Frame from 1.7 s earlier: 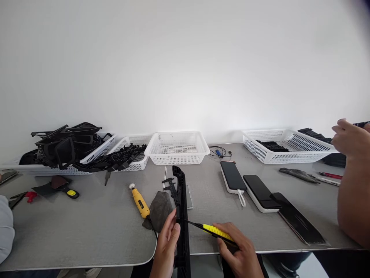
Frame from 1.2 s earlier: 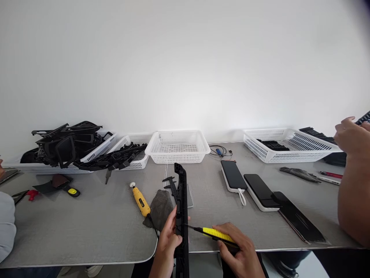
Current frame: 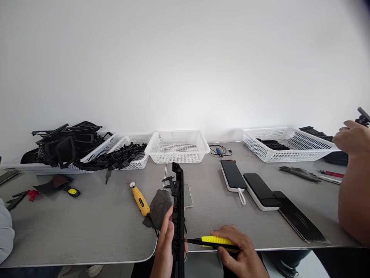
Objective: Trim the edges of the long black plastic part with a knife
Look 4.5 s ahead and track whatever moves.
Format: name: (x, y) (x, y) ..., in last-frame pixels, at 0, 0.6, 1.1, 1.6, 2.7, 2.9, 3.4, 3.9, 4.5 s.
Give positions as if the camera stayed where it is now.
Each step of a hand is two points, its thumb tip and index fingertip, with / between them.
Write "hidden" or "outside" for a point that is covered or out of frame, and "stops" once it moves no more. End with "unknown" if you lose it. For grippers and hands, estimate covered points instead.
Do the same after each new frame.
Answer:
long black plastic part: (179, 222) (179, 224) (187, 223) (190, 223) (187, 213) (183, 210) (184, 206) (185, 197) (184, 197)
yellow and black utility knife: (214, 242) (215, 241) (215, 231) (216, 235) (216, 238) (214, 237) (212, 225) (214, 226) (213, 238)
left hand: (171, 216)/(174, 203) (171, 216)/(173, 205) (184, 224)/(187, 212) (191, 230)/(194, 220) (187, 231)/(186, 209) (182, 226)/(171, 203) (184, 227)/(176, 204) (183, 224)/(179, 204) (169, 216)/(176, 205)
right hand: (216, 244)/(209, 235) (216, 241)/(210, 235) (218, 234)/(212, 226) (217, 237)/(211, 228) (218, 239)/(212, 232) (217, 240)/(211, 232) (214, 231)/(210, 222) (215, 232)/(211, 221) (214, 242)/(209, 233)

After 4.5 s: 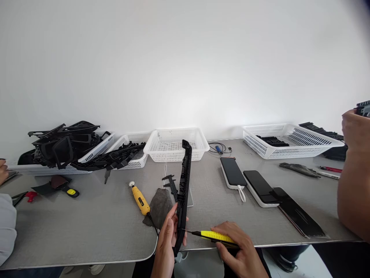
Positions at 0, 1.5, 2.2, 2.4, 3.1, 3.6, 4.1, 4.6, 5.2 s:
long black plastic part: (183, 196) (183, 195) (183, 195) (183, 196) (181, 196) (182, 196) (182, 200) (182, 201) (182, 207)
yellow and black utility knife: (213, 236) (213, 237) (213, 237) (212, 239) (213, 235) (213, 229) (212, 225) (214, 225) (216, 224)
left hand: (169, 215)/(175, 204) (174, 216)/(176, 204) (172, 215)/(175, 204) (172, 215)/(175, 204) (171, 216)/(175, 204) (176, 217)/(176, 203) (178, 223)/(175, 204) (178, 223)/(174, 205) (180, 220)/(175, 204)
right hand: (214, 240)/(209, 232) (215, 239)/(210, 232) (213, 240)/(209, 234) (213, 242)/(208, 235) (214, 238)/(210, 231) (214, 234)/(210, 223) (214, 232)/(211, 221) (215, 232)/(211, 220) (218, 229)/(214, 220)

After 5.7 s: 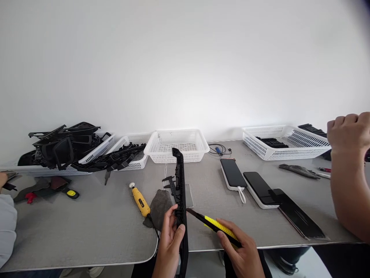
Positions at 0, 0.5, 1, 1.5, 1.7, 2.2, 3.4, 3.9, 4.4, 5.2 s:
long black plastic part: (182, 212) (181, 216) (180, 218) (181, 218) (180, 219) (183, 224) (185, 231) (182, 238) (184, 240) (186, 242)
yellow and black utility knife: (216, 225) (214, 224) (214, 229) (215, 222) (213, 225) (214, 231) (214, 234) (215, 232) (216, 234) (220, 231)
left hand: (181, 221)/(177, 206) (178, 221)/(177, 216) (183, 235)/(174, 204) (182, 225)/(177, 207) (183, 230)/(177, 213) (183, 221)/(180, 207) (184, 228)/(181, 215) (184, 226)/(184, 219) (184, 223)/(187, 218) (188, 226)/(191, 228)
right hand: (218, 231)/(214, 221) (217, 232)/(213, 222) (217, 235)/(213, 223) (217, 229)/(213, 219) (216, 232)/(213, 221) (215, 236)/(215, 232) (224, 238)/(215, 233) (224, 238)/(215, 231) (225, 241)/(215, 234) (228, 238)/(221, 230)

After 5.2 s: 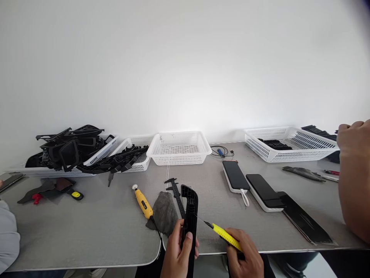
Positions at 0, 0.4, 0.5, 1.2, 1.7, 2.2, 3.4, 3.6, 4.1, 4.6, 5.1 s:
long black plastic part: (190, 245) (189, 246) (189, 246) (188, 249) (189, 250) (190, 251) (192, 254) (193, 255) (194, 255) stops
yellow and black utility knife: (223, 234) (224, 237) (223, 237) (224, 242) (221, 240) (222, 237) (223, 239) (221, 232) (222, 237) (218, 234) (216, 217)
left hand: (191, 228)/(194, 231) (191, 226)/(193, 225) (191, 227)/(193, 229) (188, 228)/(189, 219) (189, 219)/(193, 234) (190, 223)/(191, 220) (193, 224)/(197, 225) (194, 226)/(198, 228) (193, 228)/(197, 226) (196, 229)/(194, 217) (195, 229)/(196, 216)
right hand: (231, 242)/(224, 234) (231, 244)/(226, 235) (231, 244)/(225, 235) (229, 249)/(225, 239) (225, 246)/(221, 239) (226, 245)/(221, 237) (225, 247)/(222, 234) (224, 245)/(220, 233) (223, 247)/(219, 233) (219, 243)/(215, 229) (218, 229)/(213, 218)

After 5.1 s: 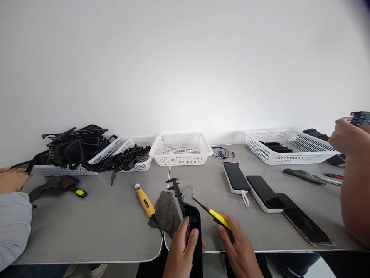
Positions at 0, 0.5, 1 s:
left hand: (196, 228)/(196, 215) (195, 226)/(196, 221) (198, 230)/(194, 247)
right hand: (218, 228)/(213, 218) (221, 219)/(224, 206) (216, 226)/(215, 216)

